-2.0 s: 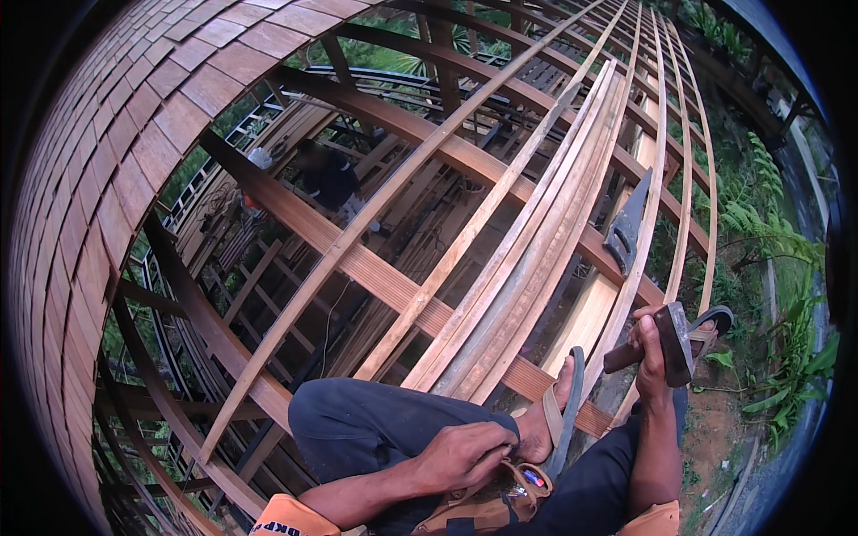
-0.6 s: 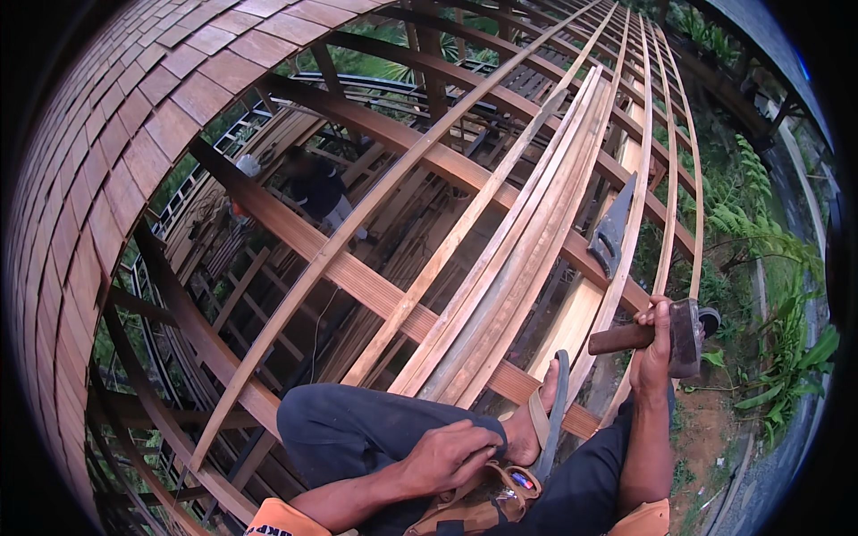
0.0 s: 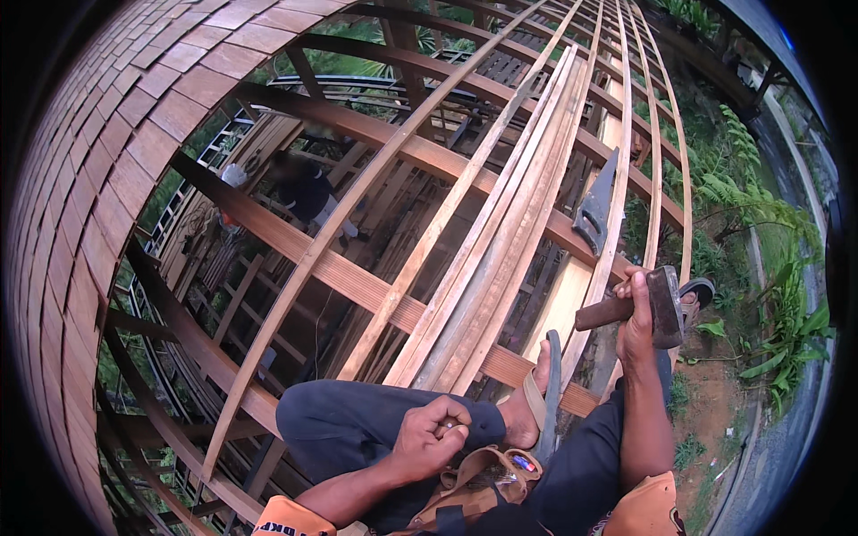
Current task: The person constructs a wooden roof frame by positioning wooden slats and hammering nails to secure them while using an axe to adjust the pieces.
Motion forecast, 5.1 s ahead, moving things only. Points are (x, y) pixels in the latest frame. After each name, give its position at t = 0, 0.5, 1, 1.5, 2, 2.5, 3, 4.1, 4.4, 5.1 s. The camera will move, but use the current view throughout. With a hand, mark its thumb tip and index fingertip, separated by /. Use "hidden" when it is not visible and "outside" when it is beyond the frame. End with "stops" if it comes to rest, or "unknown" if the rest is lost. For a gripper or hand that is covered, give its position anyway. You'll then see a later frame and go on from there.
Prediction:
hatchet with wooden handle: (638, 308) (624, 297) (613, 291) (637, 280) (653, 286) (616, 300) (591, 348) (571, 279) (455, 331) (391, 423)
small metal nail: hidden hidden (420, 460) (414, 448) (430, 422) (456, 418) hidden hidden hidden hidden
left hand: (458, 423)/(466, 425) outside (424, 497)/(453, 513) (405, 484)/(422, 503) (426, 457)/(441, 465) (496, 425)/(495, 438) (498, 403)/(504, 418) (226, 523)/(223, 518) (227, 520)/(235, 515) (269, 420)/(271, 419)
right hand: (638, 273)/(626, 271) (617, 262)/(608, 264) (602, 263)/(599, 266) (640, 251)/(633, 245) (655, 253)/(643, 252) (591, 293)/(599, 299) (594, 336)/(594, 338) (545, 285)/(556, 284) (426, 331)/(429, 312) (377, 413)/(366, 390)

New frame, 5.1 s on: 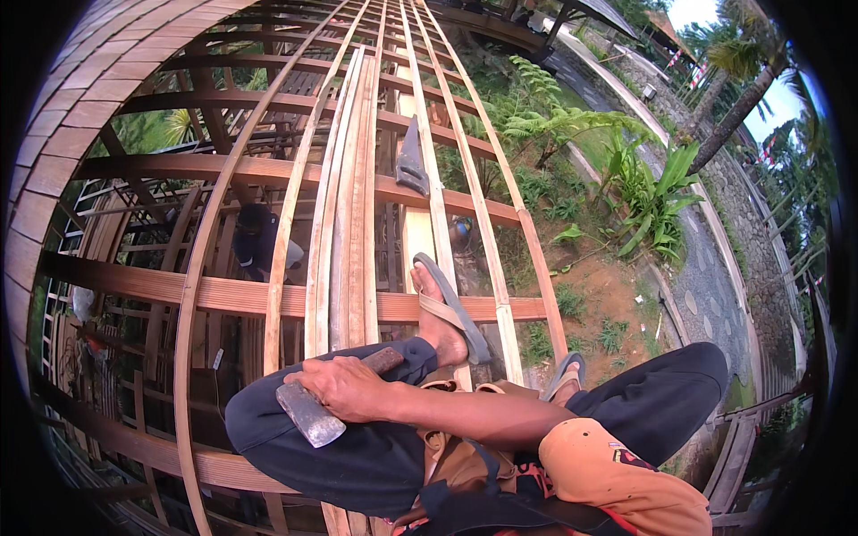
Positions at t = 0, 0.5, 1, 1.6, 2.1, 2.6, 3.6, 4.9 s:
hatchet with wooden handle: (328, 395) (329, 406) (359, 381) (105, 253) (410, 300) (498, 303) (405, 338) (331, 379)
left hand: (234, 493)/(237, 496) (222, 478)/(228, 487) outside outside outside outside outside outside
right hand: (310, 392)/(289, 377) (325, 406)/(293, 384) (344, 385)/(340, 376) (98, 278)/(107, 262) (382, 311)/(394, 302) (474, 313)/(479, 319) (401, 349)/(409, 336) (333, 378)/(331, 367)

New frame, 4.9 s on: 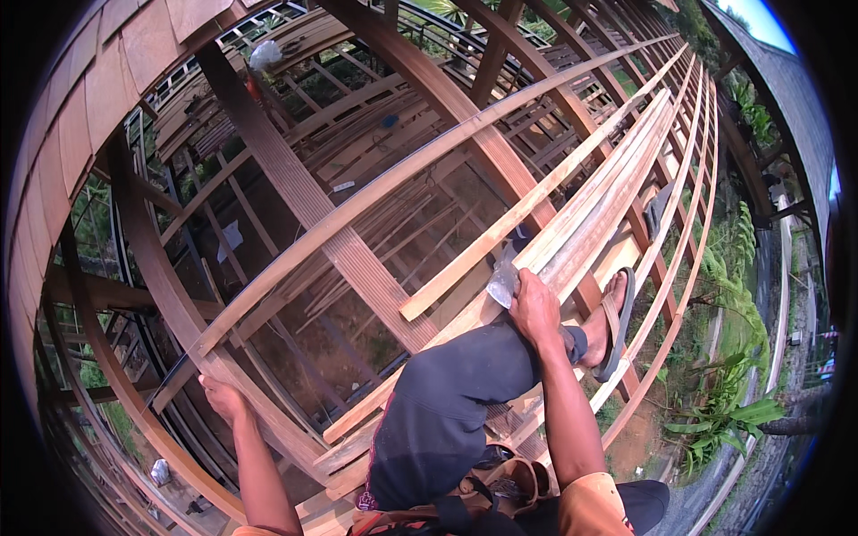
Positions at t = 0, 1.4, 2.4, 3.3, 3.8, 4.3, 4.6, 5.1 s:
hatchet with wooden handle: (515, 292) (516, 308) (560, 332) (454, 322) (477, 348) (463, 339) (460, 339) (476, 341)
left hand: (199, 375)/(213, 380) (193, 371)/(206, 372) (202, 348)/(218, 358) (197, 356)/(220, 363) (208, 375)/(221, 367) (175, 371)/(192, 361) (440, 298)/(442, 297) (417, 289)/(415, 285)
right hand: (517, 293)/(524, 285) (511, 301)/(520, 290) (543, 324)/(554, 317) (438, 326)/(445, 309) (453, 344)/(462, 341) (446, 337)/(453, 335) (444, 342)/(451, 325) (465, 361)/(470, 335)

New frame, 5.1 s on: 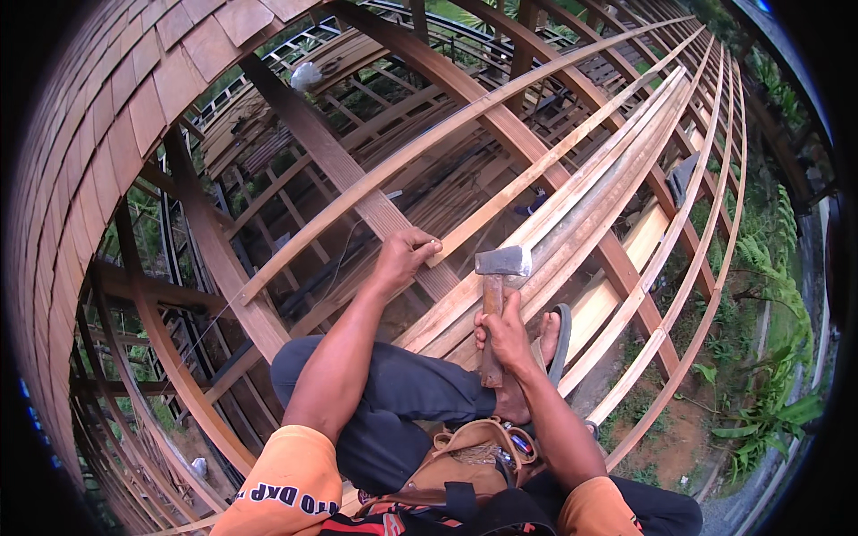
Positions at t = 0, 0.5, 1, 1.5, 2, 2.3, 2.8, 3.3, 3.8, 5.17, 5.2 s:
hatchet with wooden handle: (495, 295) (476, 256) (472, 255) (472, 254) (471, 242) (454, 251) (462, 249) (459, 251) (456, 253) (518, 224) (473, 232)
left hand: (437, 247)/(436, 245) (440, 248)/(439, 244) (443, 250)/(442, 246) (441, 251)/(440, 248) (441, 257)/(438, 253) (440, 255)/(436, 252) (439, 254)/(439, 250) (409, 257)/(426, 241) (396, 245)/(405, 231) (409, 275)/(425, 264) (410, 274)/(426, 263)
right hand: (484, 313)/(490, 291) (472, 290)/(482, 255) (471, 285)/(484, 249) (469, 286)/(481, 249) (468, 279)/(479, 241) (462, 290)/(468, 248) (471, 289)/(476, 245) (472, 288)/(474, 244) (468, 283)/(467, 242) (481, 253)/(492, 229) (468, 258)/(476, 239)

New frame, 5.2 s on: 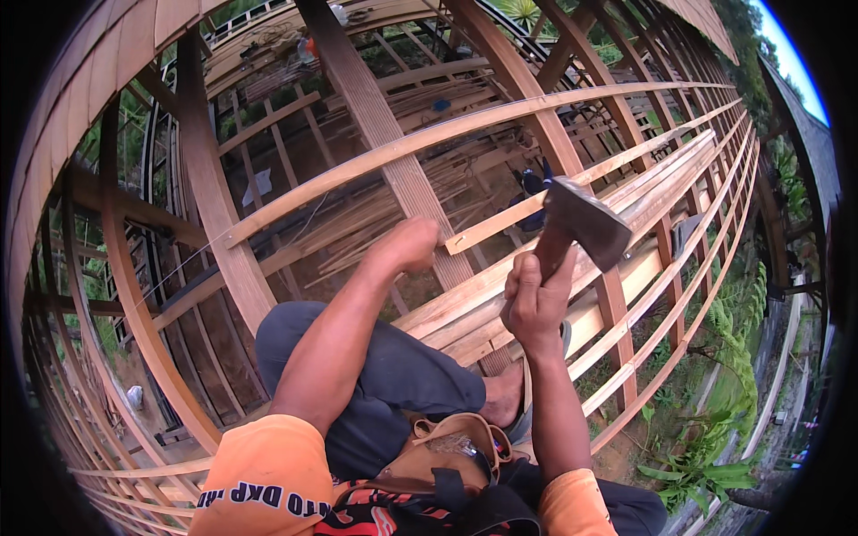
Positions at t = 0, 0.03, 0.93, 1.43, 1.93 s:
hatchet with wooden handle: (563, 241) (511, 233) (620, 223) (535, 270) (517, 275)
right hand: (520, 259)/(535, 237) (499, 259)/(511, 240) (560, 234)/(563, 216) (509, 284)/(515, 284) (494, 282)/(505, 286)

